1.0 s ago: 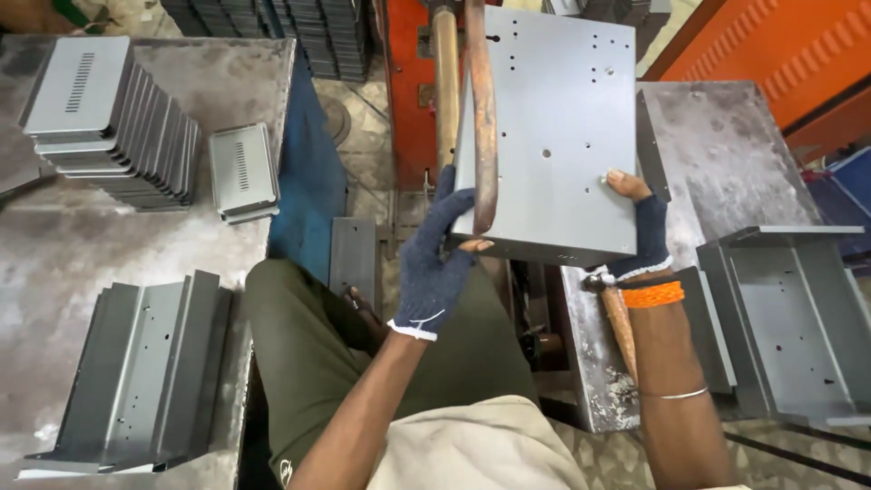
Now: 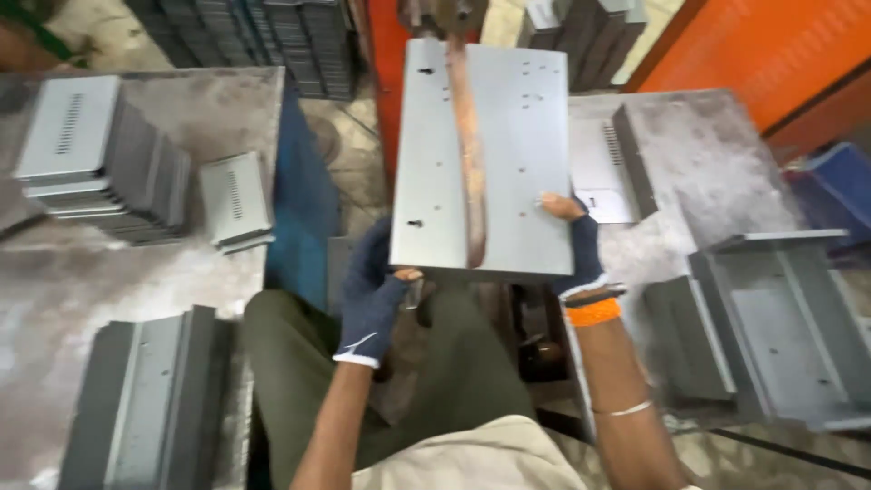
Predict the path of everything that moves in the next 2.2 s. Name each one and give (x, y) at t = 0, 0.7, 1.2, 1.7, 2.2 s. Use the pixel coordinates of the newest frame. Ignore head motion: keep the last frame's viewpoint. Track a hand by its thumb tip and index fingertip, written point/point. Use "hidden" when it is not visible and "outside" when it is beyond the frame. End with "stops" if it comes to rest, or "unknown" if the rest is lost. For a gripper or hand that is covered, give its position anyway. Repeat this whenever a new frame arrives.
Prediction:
grey sheet-metal chassis: (483, 161) (441, 152) (502, 208) (480, 244) (473, 246)
wooden-handled ball-peen hammer: (616, 340) (616, 340) (616, 340) (632, 342) (540, 422)
left hand: (427, 269)/(393, 220) (374, 243)/(343, 206) (461, 297)/(429, 245) (463, 298)/(422, 280) (466, 306)/(423, 290)
right hand: (553, 195)/(540, 192) (523, 192)/(510, 181) (520, 247)/(509, 239) (609, 313)/(616, 309) (512, 384)/(501, 345)

